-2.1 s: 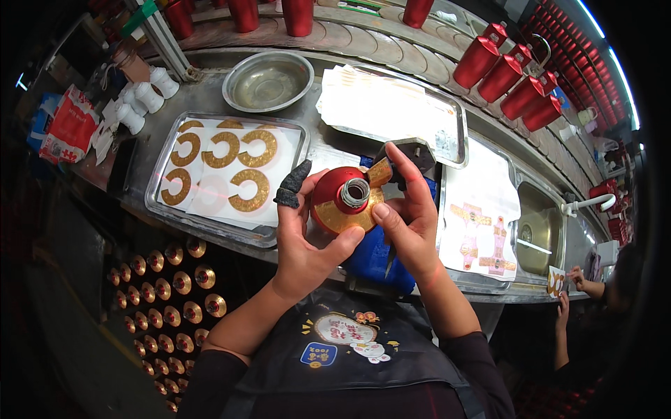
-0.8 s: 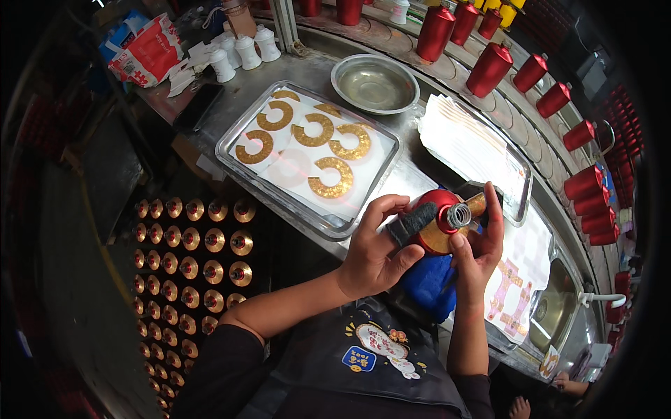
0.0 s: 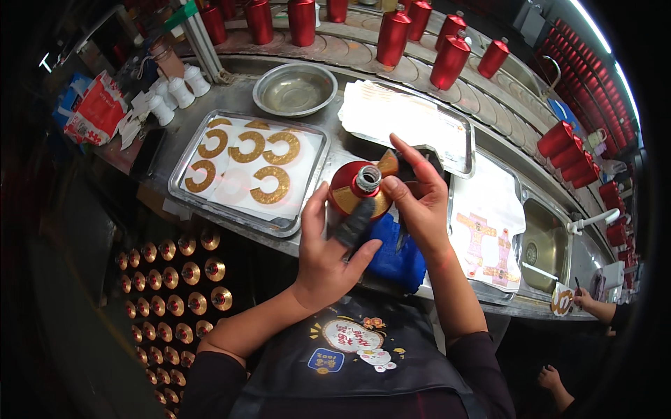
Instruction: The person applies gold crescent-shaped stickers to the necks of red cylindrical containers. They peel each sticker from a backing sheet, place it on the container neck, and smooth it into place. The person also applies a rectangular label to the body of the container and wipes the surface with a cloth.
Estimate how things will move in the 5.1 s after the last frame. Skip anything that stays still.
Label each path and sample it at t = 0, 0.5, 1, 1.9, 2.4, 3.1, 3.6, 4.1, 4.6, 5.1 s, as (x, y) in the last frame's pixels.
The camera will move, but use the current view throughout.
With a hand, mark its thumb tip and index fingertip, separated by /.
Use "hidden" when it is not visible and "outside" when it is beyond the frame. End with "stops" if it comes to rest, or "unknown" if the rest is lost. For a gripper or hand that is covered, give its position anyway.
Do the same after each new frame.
red metal bottle: (356, 191) (356, 197) (361, 197) (343, 187) (324, 183) (321, 176) (321, 178) (319, 175) (311, 174) (330, 186)
gold crescent sticker: (365, 203) (361, 210) (360, 208) (351, 197) (319, 197) (314, 192) (317, 193) (314, 192) (310, 193) (327, 203)
dark plastic scraper: (401, 237) (396, 249) (389, 249) hidden hidden hidden hidden hidden hidden hidden
left hand: (378, 241)/(359, 202) (364, 233)/(354, 167) (357, 227)/(359, 167) (323, 193)/(325, 157) (291, 176)/(301, 141) (283, 175)/(290, 137) (283, 176)/(292, 142) (280, 178)/(286, 141) (275, 176)/(283, 146) (300, 191)/(305, 159)
right hand: (384, 181)/(393, 139) (382, 200)/(402, 146) (373, 213)/(399, 151) (366, 195)/(387, 137) (362, 190)/(383, 137) (365, 188)/(381, 138) (365, 189)/(384, 137) (360, 191)/(380, 139) (353, 195)/(377, 140) (358, 199)/(381, 145)

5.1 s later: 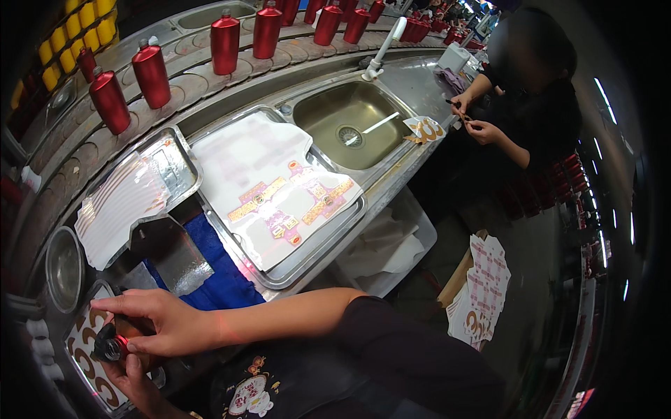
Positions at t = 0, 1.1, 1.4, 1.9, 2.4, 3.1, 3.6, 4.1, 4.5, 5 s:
red metal bottle: (126, 343) (139, 342) (137, 344) (141, 343) (142, 344) (139, 345) (139, 347) (138, 343) (140, 332) (142, 330)
gold crescent sticker: (138, 354) (151, 352) (149, 348) (156, 347) (156, 346) (151, 351) (151, 353) (150, 352) (151, 339) (152, 336)
dark plastic scraper: hidden (189, 353) (199, 345) (201, 340) (194, 340) (191, 290) (148, 306) (161, 330) (167, 374) (160, 365)
left hand: (127, 357)/(108, 329) (149, 361)/(117, 318) (152, 356)/(118, 319) (153, 356)/(120, 320) (153, 354)/(121, 319) (152, 367)/(117, 320) (153, 365)/(121, 323) (158, 367)/(117, 319) (174, 335)/(116, 332) (175, 337)/(122, 326)
right hand: (135, 344)/(97, 300) (160, 342)/(122, 281) (155, 333)/(131, 280) (155, 330)/(137, 303) (145, 329)/(135, 309) (165, 247)/(159, 264) (146, 314)/(140, 291) (169, 325)/(153, 325) (179, 367)/(158, 378) (176, 359)/(159, 375)

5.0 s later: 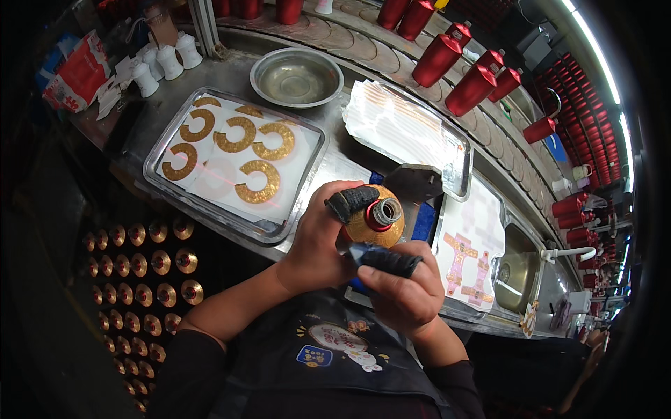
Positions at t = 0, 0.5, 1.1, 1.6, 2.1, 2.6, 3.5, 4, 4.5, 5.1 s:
red metal bottle: (371, 219) (368, 222) (370, 221) (367, 219) (373, 218) (371, 227) (366, 227) (367, 232) (369, 227) (361, 221)
gold crescent sticker: (374, 233) (362, 230) (365, 227) (362, 225) (375, 226) (376, 238) (371, 240) (367, 246) (363, 245) (362, 230)
dark plastic scraper: (367, 259) (387, 248) (382, 246) (389, 246) (385, 250) (424, 236) (411, 192) (379, 185) (392, 162) (368, 276)
left hand: (378, 253)/(370, 196) (365, 261)/(378, 190) (377, 257)/(369, 189) (380, 254)/(366, 183) (388, 246)/(361, 190) (382, 254)/(373, 190) (360, 265)/(379, 190) (356, 273)/(373, 190) (363, 277)/(360, 193) (366, 253)/(340, 186)
right hand: (378, 270)/(371, 267) (372, 263)/(389, 261) (379, 258)/(384, 254) (380, 258)/(391, 252) (382, 270)/(390, 269) (422, 222)/(433, 213) (417, 186)/(426, 178) (379, 180)/(382, 161) (381, 183)/(388, 167) (364, 293)/(356, 292)

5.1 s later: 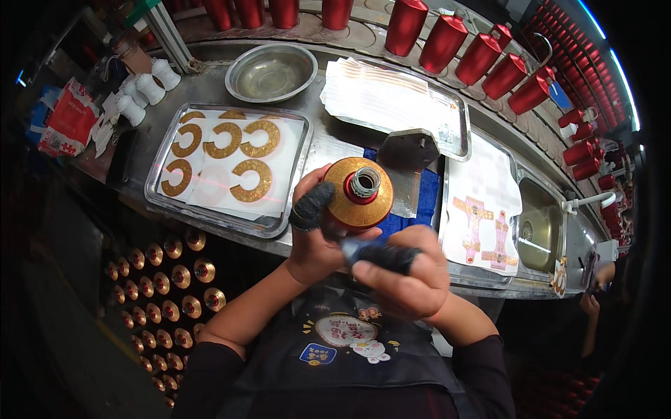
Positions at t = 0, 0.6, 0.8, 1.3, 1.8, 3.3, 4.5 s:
red metal bottle: (354, 199) (382, 175) (401, 195) (413, 213) (406, 213) stops
gold crescent sticker: (356, 208) hidden hidden hidden (417, 157) (411, 170) hidden
dark plastic scraper: (362, 255) (402, 271) (412, 275) (434, 283) hidden (475, 219) hidden
thin gold strip sticker: hidden hidden hidden hidden hidden (366, 65) (398, 275)
left hand: (366, 232)/(328, 168) (396, 137)/(359, 126) (405, 129)/(402, 145) (435, 176)/(386, 165) (430, 205)/(380, 176) (357, 52)/(349, 44) (381, 268)/(366, 258)
right hand: (363, 273)/(349, 273) (393, 266)/(421, 207) (404, 260)/(437, 202) (405, 274)/(445, 226) (390, 277)/(428, 227) (477, 191)/(473, 159) (412, 280)/(419, 284)

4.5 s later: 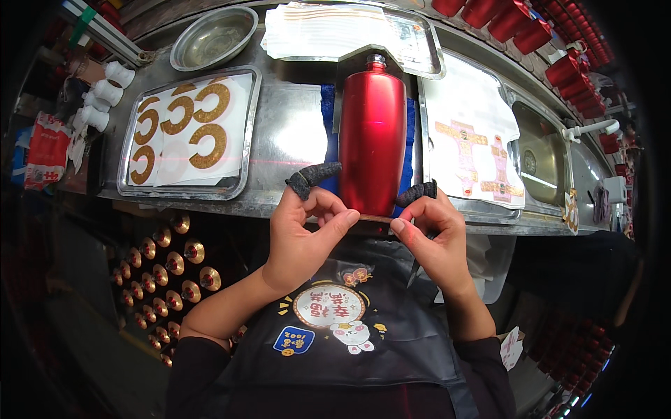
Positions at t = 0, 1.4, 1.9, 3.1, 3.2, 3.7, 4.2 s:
left hand: (352, 213)/(332, 203) (345, 200)/(323, 143) (360, 210)/(331, 144) (333, 232)/(342, 215) (331, 232)/(341, 215) (339, 229)/(348, 216) (356, 202)/(379, 187)
right hand: (394, 224)/(404, 228) (398, 219)/(406, 224) (397, 221)/(406, 225) (392, 218)/(402, 222) (392, 218)/(402, 222) (387, 216)/(397, 217) (385, 217)/(390, 214)

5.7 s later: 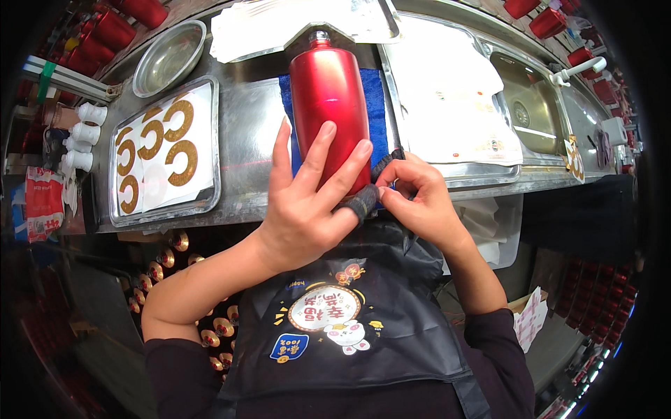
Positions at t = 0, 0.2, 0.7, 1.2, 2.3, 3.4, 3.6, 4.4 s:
left hand: (342, 209)/(346, 196) (342, 197)/(344, 155) (314, 219)/(324, 195) (345, 198)/(352, 172) (344, 210)/(360, 190) (337, 210)/(349, 195) (343, 203)/(346, 172) (319, 212)/(332, 197)

